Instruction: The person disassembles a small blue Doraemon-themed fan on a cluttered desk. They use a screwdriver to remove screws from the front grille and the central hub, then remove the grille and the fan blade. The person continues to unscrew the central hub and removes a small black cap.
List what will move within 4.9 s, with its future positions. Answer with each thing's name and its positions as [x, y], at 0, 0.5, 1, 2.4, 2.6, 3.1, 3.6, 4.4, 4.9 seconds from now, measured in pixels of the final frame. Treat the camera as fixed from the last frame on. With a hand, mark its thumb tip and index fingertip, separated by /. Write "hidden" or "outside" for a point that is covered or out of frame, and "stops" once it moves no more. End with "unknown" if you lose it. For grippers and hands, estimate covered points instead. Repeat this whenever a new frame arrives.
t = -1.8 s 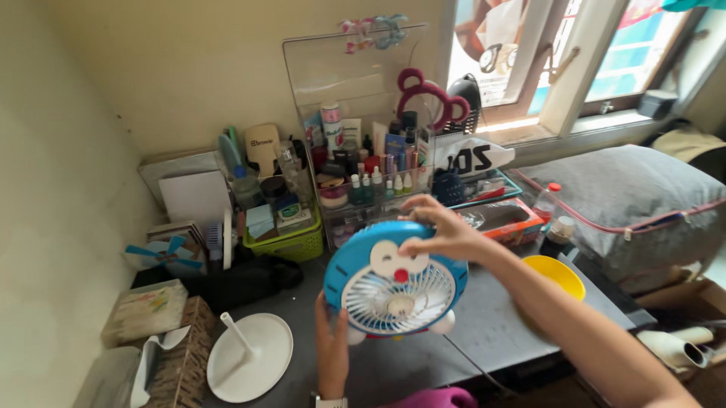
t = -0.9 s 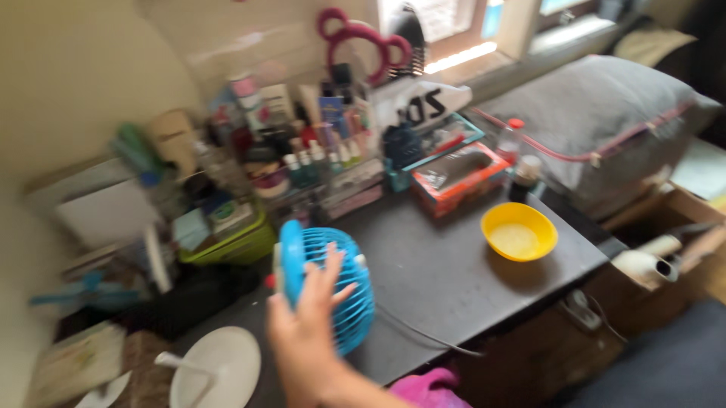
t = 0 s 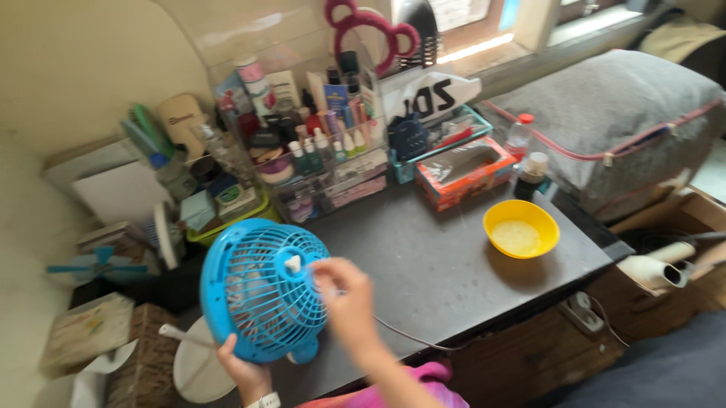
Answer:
blue Doraemon fan: [268, 291] [270, 280] [303, 279] [353, 276] [353, 276] [354, 276] [354, 282] [355, 280] [309, 248]
left hand: [228, 336]/[233, 307] [218, 318]/[235, 297] [284, 315]/[264, 292] [306, 286]/[286, 258] [302, 287]/[277, 259] [304, 283]/[300, 268] [297, 292]/[302, 306] [308, 300]/[300, 300] [253, 292]/[265, 284]
right hand: [320, 275]/[313, 268] [321, 277]/[325, 238] [347, 294]/[359, 252] [439, 287]/[429, 279] [427, 238]/[425, 235] [431, 289]/[421, 261] [437, 244]/[404, 244] [419, 248]/[401, 256] [390, 307]/[377, 296]

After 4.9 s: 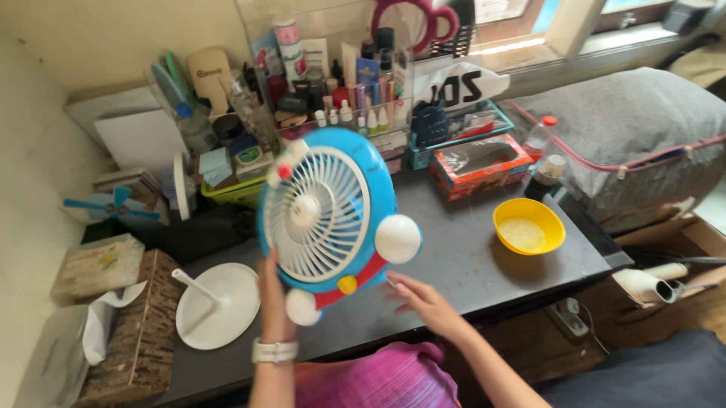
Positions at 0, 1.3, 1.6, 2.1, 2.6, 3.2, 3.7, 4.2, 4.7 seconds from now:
blue Doraemon fan: [329, 218] [371, 260] [375, 269] stops
dark screwdriver bit holder: [538, 189] [538, 189] [538, 189] [538, 189] [542, 188] [475, 201] [484, 236] [475, 250] [469, 245]
clear screwdriver case cap: [550, 170] [550, 170] [550, 170] [550, 170] [555, 169] [485, 172] [489, 205] [493, 189] [475, 212]
left hand: [271, 252]/[281, 247] [323, 276]/[317, 275] [327, 279]/[321, 282] [328, 305]/[312, 302] unknown
right hand: [399, 286]/[386, 275] [450, 261]/[438, 254] [438, 275]/[438, 261] [569, 193]/[570, 190] [536, 181]/[563, 154] [475, 202]/[477, 165] [469, 221]/[497, 197] [491, 185]/[485, 167] [468, 213]/[474, 189]

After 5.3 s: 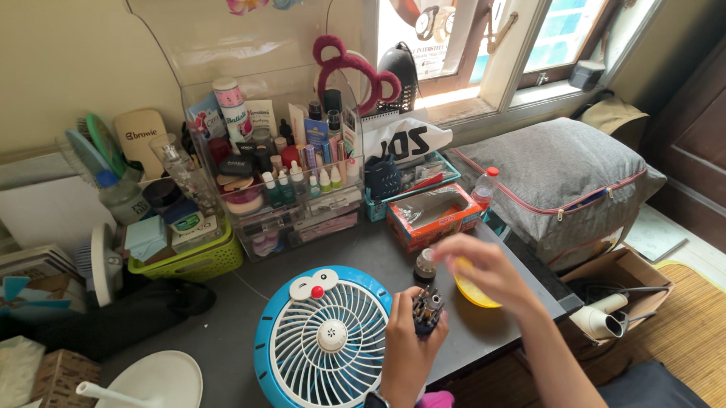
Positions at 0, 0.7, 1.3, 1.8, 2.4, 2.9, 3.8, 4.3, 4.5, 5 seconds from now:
dark screwdriver bit holder: [425, 316] [433, 322] [442, 328] [442, 328] [448, 331] [450, 331] [449, 331] [453, 339] [460, 334] [462, 357]
black and orange screwdriver handle: [433, 304] [565, 257] [510, 340] [512, 342] [504, 354] [498, 354] [566, 335] [531, 341] [503, 345] [501, 363]
thin metal screwdriver bit: hidden hidden hidden hidden hidden hidden [528, 334] [475, 311] [455, 302] hidden
left hand: [444, 313]/[424, 292] [456, 323]/[437, 301] [466, 339]/[442, 303] [469, 335]/[445, 305] [468, 346]/[449, 306] [470, 347]/[453, 307] [473, 336]/[452, 309] [481, 342]/[456, 313] [468, 330]/[445, 285] [434, 360]/[441, 290]
right hand: [446, 274]/[434, 259] [583, 254]/[551, 254] [472, 345]/[469, 326] [474, 346]/[469, 324] [467, 355]/[468, 331] [463, 354]/[464, 337] [551, 318]/[544, 311] [507, 342]/[497, 332] [475, 362]/[471, 311] [462, 386]/[461, 335]

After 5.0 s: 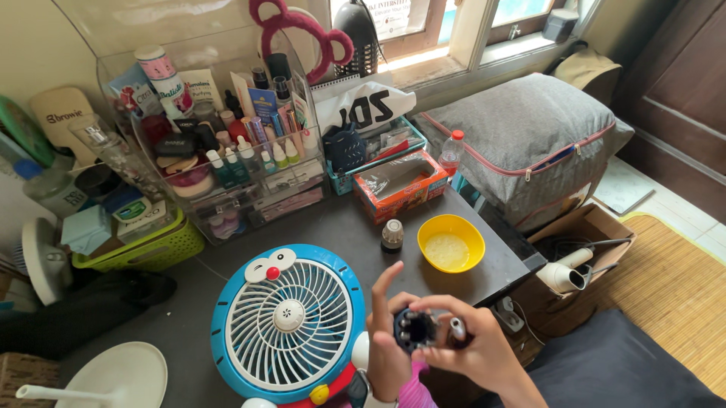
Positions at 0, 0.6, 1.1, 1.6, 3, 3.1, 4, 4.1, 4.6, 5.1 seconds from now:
dark screwdriver bit holder: [414, 330] [410, 342] [400, 321] [365, 237] [353, 244] stops
black and orange screwdriver handle: [456, 332] [459, 348] [437, 323] hidden [405, 291] [419, 282] [352, 321] [343, 328] [338, 342] [348, 331]
thin metal screwdriver bit: hidden hidden hidden hidden hidden hidden [316, 295] [311, 294] [295, 307] [310, 310]
left hand: [377, 338]/[395, 264] [368, 356]/[392, 274] [350, 308]/[375, 253] [295, 307]/[323, 253] [390, 310]/[375, 264] [371, 300]/[363, 269] [329, 302]/[330, 291] [322, 303]/[322, 291] [306, 313]/[302, 303] [305, 306]/[303, 292]
right hand: [418, 357]/[417, 308] [413, 371]/[418, 320] [405, 353]/[407, 302] [355, 246]/[372, 224] [401, 306]/[393, 243] [400, 304]/[401, 249] [348, 319]/[341, 318] [348, 310]/[328, 318] [341, 327]/[329, 323] [329, 335]/[334, 319]

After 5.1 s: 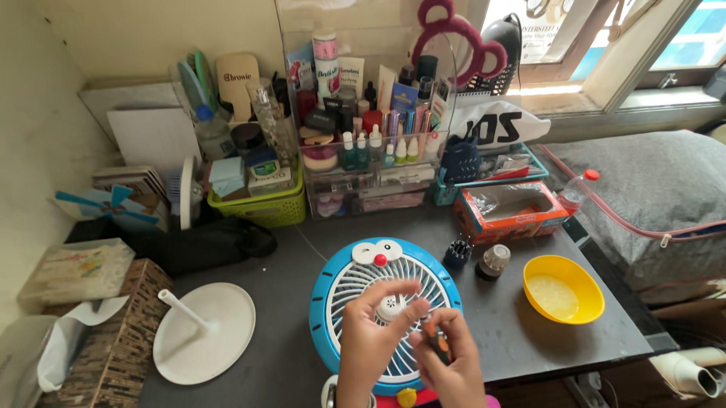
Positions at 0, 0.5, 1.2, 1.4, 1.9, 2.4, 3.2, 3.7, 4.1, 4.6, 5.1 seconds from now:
black and orange screwdriver handle: [437, 341] [433, 340] [430, 339] [431, 339] [433, 340] [423, 343] [416, 337] [421, 341] [425, 344] [420, 347] [415, 349]
thin metal screwdriver bit: [417, 306] [390, 285] [382, 278] [384, 282] [386, 288] [385, 300] [400, 298] [411, 292] [416, 290] [410, 288] [404, 298]
left hand: [416, 301]/[412, 286] [394, 292]/[377, 257] [392, 291]/[391, 271] [391, 294]/[393, 277] [393, 299]/[401, 298] [392, 306]/[397, 301] [401, 297]/[407, 298] [419, 311]/[424, 306] [425, 313]/[413, 279] [412, 313]/[410, 291] [415, 312]/[407, 290]
right hand: [417, 339]/[424, 324] [417, 337]/[418, 329] [416, 335]/[418, 329] [417, 335]/[416, 330] [417, 333]/[420, 326] [415, 338]/[411, 335] [421, 335]/[408, 340] [430, 328]/[412, 331] [437, 326]/[414, 332] [430, 327]/[410, 339] [425, 329]/[405, 340]

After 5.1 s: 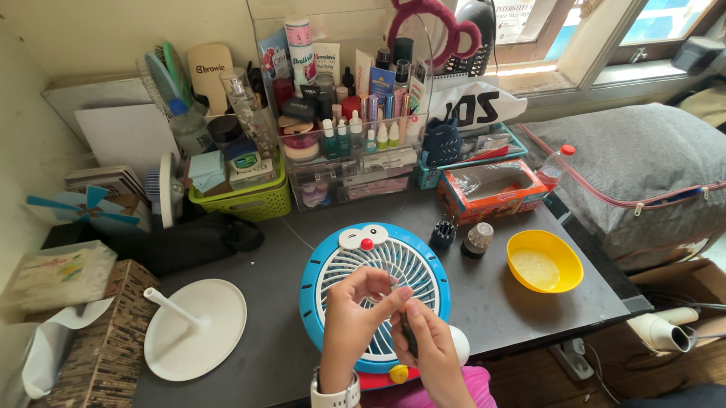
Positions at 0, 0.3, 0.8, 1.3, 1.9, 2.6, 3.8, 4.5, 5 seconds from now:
blue Doraemon fan: [374, 299] [374, 299] [374, 299] [374, 299] [374, 299] [376, 288] [386, 291] [386, 307] [388, 287]
black and orange screwdriver handle: [407, 330] [410, 326] [418, 327] [416, 327] [480, 292] [481, 278] [488, 283] stops
thin metal screwdriver bit: [394, 281] [395, 277] [400, 277] [394, 284] [481, 258] [486, 241] [502, 245] [494, 253] [492, 254]
left hand: [405, 294]/[396, 273] [403, 293]/[394, 274] [411, 298]/[412, 290] [408, 296]/[414, 295] [257, 305]/[251, 288] [307, 275]/[303, 259] [327, 275]/[312, 269] [354, 321]/[314, 307] [333, 293]/[308, 277]
right hand: [416, 309]/[397, 322] [419, 306]/[400, 320] [423, 305]/[411, 326] [405, 324]/[398, 330] [457, 280]/[461, 289] [457, 276]/[471, 279] [462, 278]/[477, 274] [460, 301]/[473, 290] [465, 287]/[473, 277]

